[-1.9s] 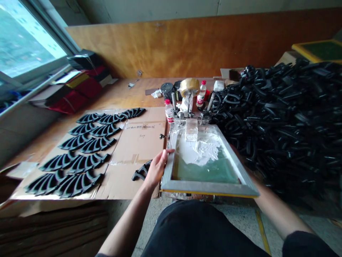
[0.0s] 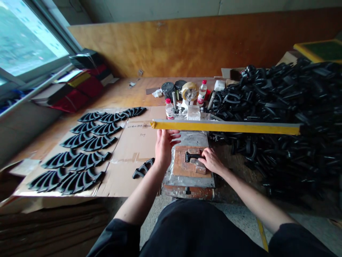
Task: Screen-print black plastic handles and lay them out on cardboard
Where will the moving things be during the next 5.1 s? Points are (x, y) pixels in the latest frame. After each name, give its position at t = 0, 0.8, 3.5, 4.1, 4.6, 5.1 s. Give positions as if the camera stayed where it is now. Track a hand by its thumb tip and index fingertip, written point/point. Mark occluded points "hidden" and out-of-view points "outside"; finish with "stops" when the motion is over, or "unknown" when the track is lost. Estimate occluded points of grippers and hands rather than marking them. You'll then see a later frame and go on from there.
black plastic handle: (193, 156) (180, 166) hidden hidden (184, 164) (183, 164)
white wiping tissue: hidden hidden hidden (166, 110) (157, 115) (183, 161)
left hand: (167, 130)/(175, 131) (189, 172)/(187, 178) unknown
right hand: (201, 156)/(204, 155) (203, 162)/(203, 165) unknown

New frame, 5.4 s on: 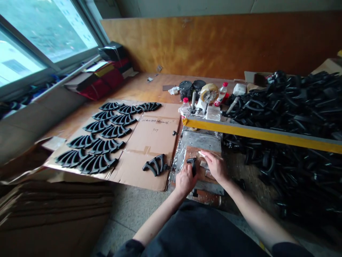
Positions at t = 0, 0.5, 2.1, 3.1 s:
black plastic handle: (193, 166) (186, 172) (186, 172) (240, 168)
white wiping tissue: (202, 154) (193, 164) (193, 159) (260, 169)
left hand: (196, 175)/(192, 172) (183, 181)/(183, 180) (182, 181)/(183, 180) (236, 174)/(238, 165)
right hand: (205, 156)/(200, 153) (193, 162)/(186, 160) (188, 158)/(191, 158) (259, 166)/(259, 164)

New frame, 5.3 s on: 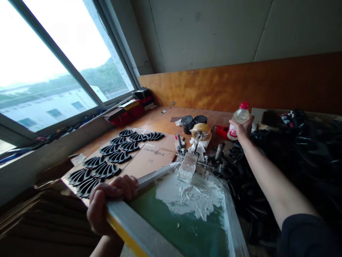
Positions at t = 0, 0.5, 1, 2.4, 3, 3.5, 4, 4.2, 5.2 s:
yellow-edged screen printing frame: (179, 211) (170, 241) (170, 241) (169, 240) (172, 222) (171, 229) (171, 236) (170, 238) (167, 241)
ink-covered squeegee block: (188, 168) (188, 168) (188, 168) (188, 168) (188, 168) (188, 168) (188, 168) (188, 168) (189, 194)
red-capped plastic solvent bottle: (238, 122) (231, 165) (233, 184) (230, 181) (249, 139) (229, 136) (218, 135) stops
left hand: (100, 197)/(119, 201) (92, 222)/(109, 230) (95, 224)/(109, 231) (94, 224)/(108, 232) (97, 200)/(114, 207) unknown
right hand: (231, 121)/(241, 115) (224, 181)/(220, 156) (223, 193)/(209, 175) (216, 191)/(203, 173) (238, 138)/(252, 126) unknown

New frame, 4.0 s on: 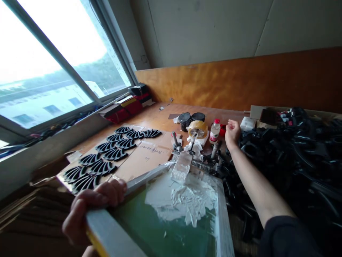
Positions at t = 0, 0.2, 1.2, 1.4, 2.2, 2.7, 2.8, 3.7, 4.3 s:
yellow-edged screen printing frame: (156, 241) (156, 244) (138, 253) (137, 255) (141, 250) (143, 251) (142, 250) (138, 252) (140, 252)
ink-covered squeegee block: (182, 167) (182, 167) (185, 192) (179, 195) (183, 203) (169, 186) (168, 188) (160, 193) (150, 199)
right hand: (225, 125)/(223, 119) (204, 140)/(203, 133) (184, 196)/(186, 192) (179, 202)/(181, 195) (193, 205)/(190, 203) (177, 189)/(177, 186) (177, 191)/(177, 186) (175, 197)/(173, 191) (174, 200)/(172, 193)

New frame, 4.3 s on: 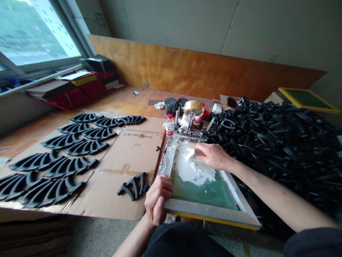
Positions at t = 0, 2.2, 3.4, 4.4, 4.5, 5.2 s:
yellow-edged screen printing frame: (201, 181) (247, 166) (197, 180) (192, 181) (192, 181) (207, 174)
ink-covered squeegee block: (192, 153) (216, 139) (216, 139) (193, 181) (189, 178) (195, 130)
left hand: (161, 199)/(171, 201) (168, 131)/(181, 146) (166, 181)/(167, 174) (169, 193)/(166, 184) (169, 193)/(166, 184) (158, 164)/(167, 161)
right hand: (197, 157)/(194, 153) (219, 181)/(221, 187) (223, 166)/(219, 162) (192, 185)/(189, 188) (190, 182)/(187, 184) (223, 143)/(221, 142)

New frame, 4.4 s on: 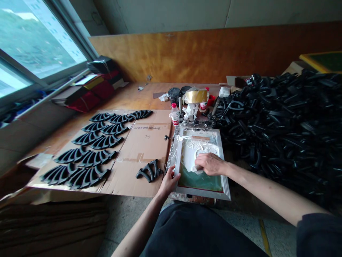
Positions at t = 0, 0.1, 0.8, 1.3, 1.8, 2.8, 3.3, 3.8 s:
yellow-edged screen printing frame: (201, 163) (201, 162) (210, 149) (225, 127) (225, 127) (225, 127) (225, 127) (206, 160)
ink-covered squeegee block: (200, 160) (196, 158) (199, 115) stops
black plastic handle: hidden hidden hidden (190, 161) (155, 176) hidden hidden (140, 170)
black plastic handle: hidden hidden hidden hidden (238, 155) (216, 158) (190, 160) hidden
left hand: (180, 174)/(177, 167) (180, 174)/(177, 167) (165, 145)/(174, 143) (189, 162)/(195, 168) (161, 175)/(162, 183) unknown
right hand: (200, 166)/(198, 168) (198, 163)/(196, 165) (230, 123)/(228, 123) (194, 165)/(195, 166) (235, 155)/(235, 152) (220, 162)/(216, 155) (190, 167)/(186, 158) (229, 144)/(226, 142)

